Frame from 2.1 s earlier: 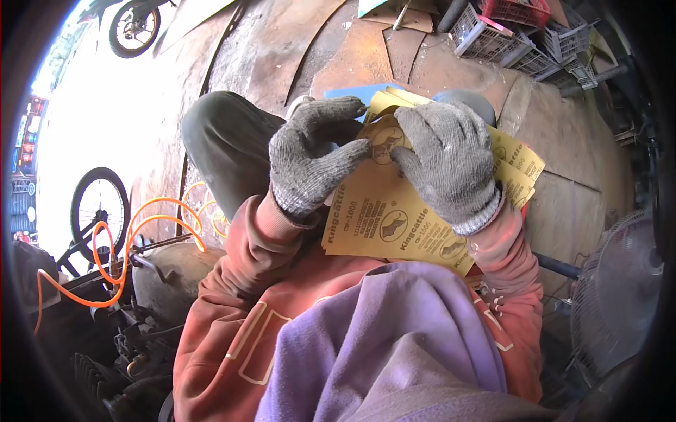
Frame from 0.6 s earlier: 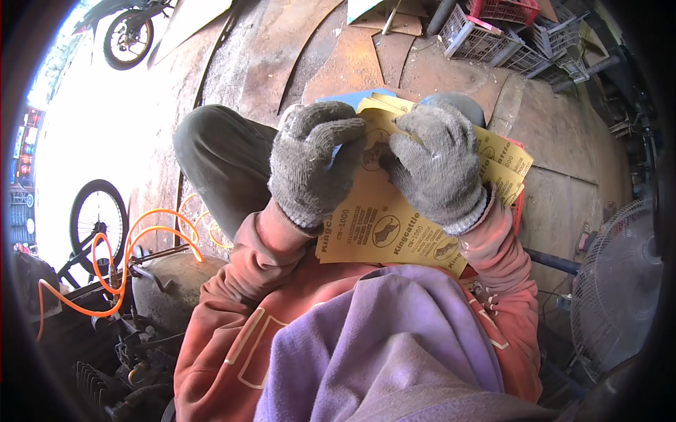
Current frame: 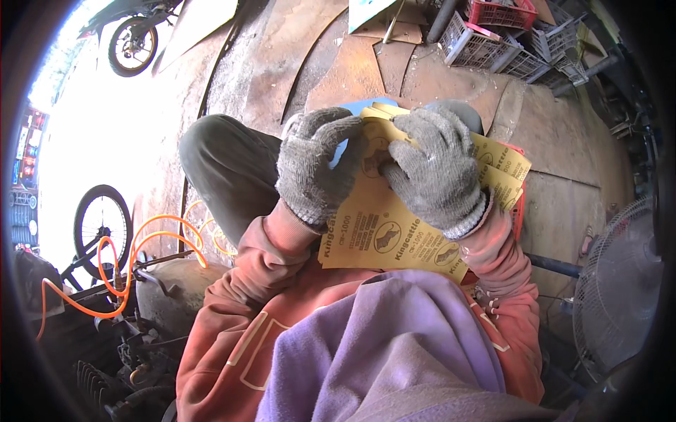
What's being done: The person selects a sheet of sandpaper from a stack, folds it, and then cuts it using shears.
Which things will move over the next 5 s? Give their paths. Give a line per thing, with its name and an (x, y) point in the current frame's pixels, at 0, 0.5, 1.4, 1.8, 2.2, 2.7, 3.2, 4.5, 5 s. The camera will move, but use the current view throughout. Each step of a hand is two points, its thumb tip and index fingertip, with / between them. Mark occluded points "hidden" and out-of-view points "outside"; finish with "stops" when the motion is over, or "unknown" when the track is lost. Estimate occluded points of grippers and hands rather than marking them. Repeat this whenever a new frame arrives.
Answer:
stack of yellow-backed blue sandpaper sheets: (384, 196) (390, 206) (393, 201) (392, 204) (393, 205) (392, 200) (393, 202) stops
left hand: (359, 137)/(357, 121) (366, 179)/(369, 162) (359, 146)/(356, 112) (364, 158)/(371, 143) (339, 151)/(345, 125) (351, 149)/(352, 126) (362, 154)/(361, 120) (354, 124)/(360, 123) (354, 126)/(365, 119)
right hand: (394, 165)/(400, 148) (400, 170)/(393, 140) (405, 179)/(398, 163) (406, 177)/(399, 160) (403, 182)/(397, 165) (404, 194)/(395, 175) (402, 193)/(394, 173) (402, 194)/(399, 175) (404, 195)/(402, 176)

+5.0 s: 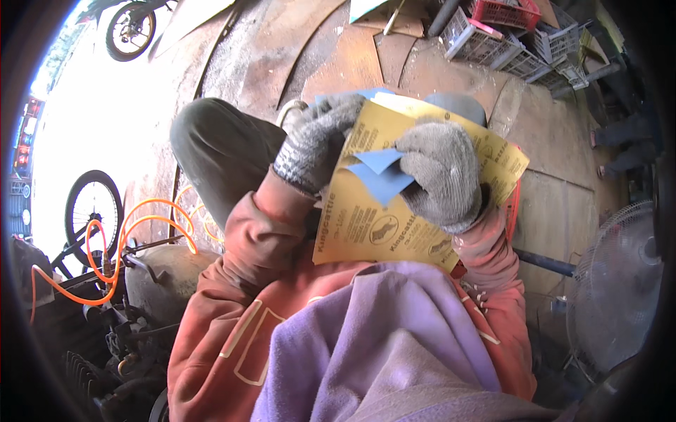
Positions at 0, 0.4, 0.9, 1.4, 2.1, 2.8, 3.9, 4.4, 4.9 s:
left hand: (352, 110)/(363, 104) (350, 123)/(361, 115) (350, 141)/(367, 132) (345, 114)/(360, 98) (364, 130)/(362, 90) (368, 129)/(370, 98) (373, 136)/(362, 91) (350, 115)/(353, 97) (357, 124)/(361, 113)
right hand: (400, 183)/(400, 162) (395, 180)/(394, 156) (398, 167)/(398, 151) (398, 177)/(400, 161) (399, 177)/(396, 161) (399, 179)/(396, 161) (398, 178)/(395, 159) (392, 176)/(390, 145) (391, 171)/(397, 143)

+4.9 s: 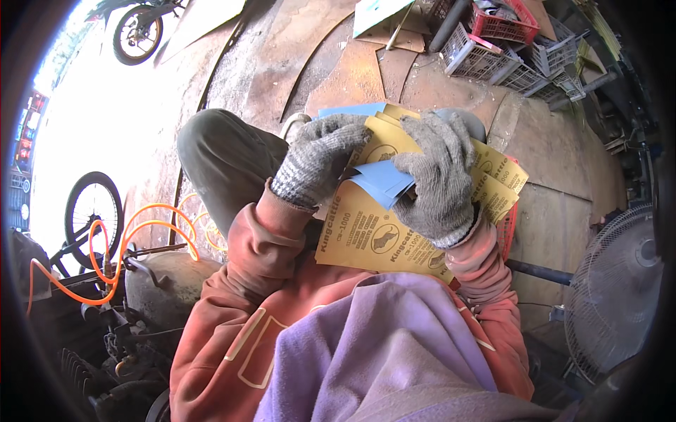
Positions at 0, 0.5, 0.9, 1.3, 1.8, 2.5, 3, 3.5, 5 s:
left hand: (361, 138)/(366, 128) (356, 135)/(372, 126) (345, 133)/(358, 104) (346, 134)/(353, 113) (359, 138)/(364, 117) (365, 143)/(363, 111) (371, 160)/(377, 143) (368, 157)/(367, 128) (367, 153)/(369, 140)
right hand: (394, 184)/(400, 157) (391, 185)/(402, 161) (394, 198)/(398, 174) (396, 198)/(389, 177) (396, 201)/(391, 179) (394, 200)/(391, 179) (396, 192)/(397, 168) (389, 194)/(395, 171) (397, 185)/(399, 167)

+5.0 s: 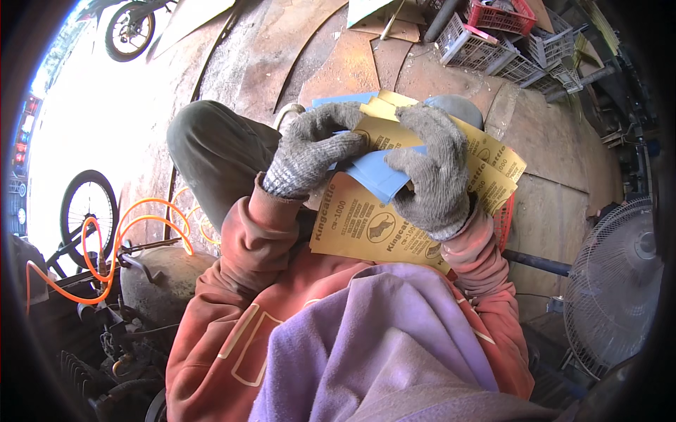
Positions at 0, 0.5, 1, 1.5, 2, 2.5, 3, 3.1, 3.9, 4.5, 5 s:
left hand: (362, 141)/(364, 128) (352, 119)/(350, 99) (363, 135)/(357, 120) (364, 130)/(358, 101) (354, 129)/(356, 104) (355, 129)/(354, 100) (355, 135)/(357, 95) (355, 134)/(356, 95) (362, 137)/(359, 95) (363, 139)/(357, 98) (353, 137)/(358, 106)
right hand: (393, 173)/(395, 155) (390, 178)/(391, 156) (391, 173)/(395, 158) (394, 174)/(395, 158) (391, 182)/(395, 158) (393, 182)/(392, 164) (393, 187)/(393, 166) (393, 188)/(393, 167) (391, 184)/(391, 164) (384, 190)/(386, 165) (384, 191)/(389, 164)

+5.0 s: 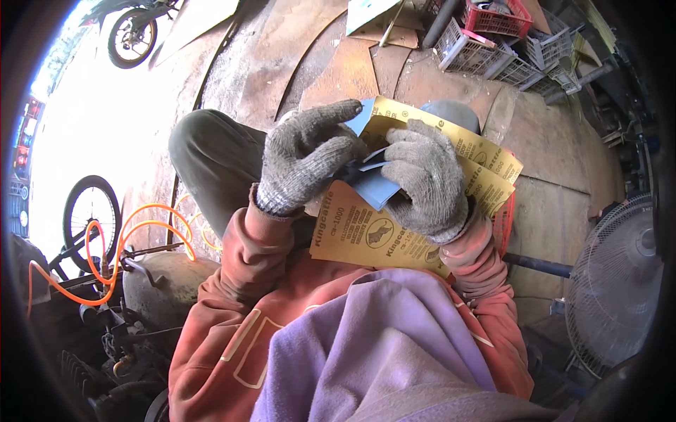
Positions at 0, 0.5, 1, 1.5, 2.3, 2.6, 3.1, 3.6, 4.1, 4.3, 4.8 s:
stack of yellow-backed blue sandpaper sheets: (387, 197) (387, 198) (386, 199) (387, 200) (388, 201) (387, 200) (384, 201) (382, 199) (370, 195) stops
left hand: (349, 143)/(354, 113) (354, 132)/(348, 101) (354, 135)/(360, 125) (359, 147)/(366, 134) (344, 138)/(362, 123) (348, 139)/(367, 129) (343, 135)/(363, 124) (348, 134)/(362, 116) (344, 138)/(347, 125) (349, 146)/(360, 142) (336, 160)/(353, 143)
right hand: (381, 196)/(384, 169) (382, 194)/(385, 170) (379, 187)/(381, 163) (382, 194)/(383, 169) (385, 189)/(390, 166) (393, 179)/(391, 162) (384, 180)/(388, 161) (378, 174)/(384, 153) (366, 167)/(369, 132) (363, 165)/(366, 122) (362, 164)/(369, 116)

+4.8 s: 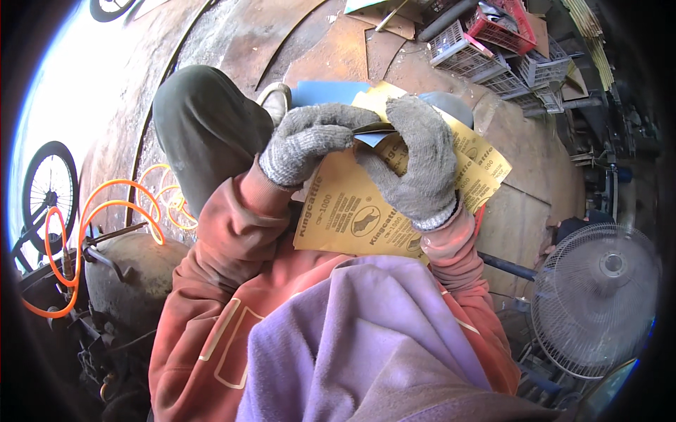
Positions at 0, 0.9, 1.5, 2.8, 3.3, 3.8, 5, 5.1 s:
left hand: (345, 146)/(366, 131) (355, 138)/(371, 123) (353, 136)/(372, 122) (350, 138)/(370, 122) (349, 143)/(371, 125) (358, 146)/(374, 131) (356, 141)/(353, 93) (347, 140)/(351, 102)
right hand: (368, 153)/(393, 108) (375, 165)/(396, 149) (374, 168)/(386, 148) (375, 168)/(386, 149) (373, 169)/(385, 148) (380, 161)/(403, 129) (381, 184)/(382, 166) (381, 183)/(385, 164)

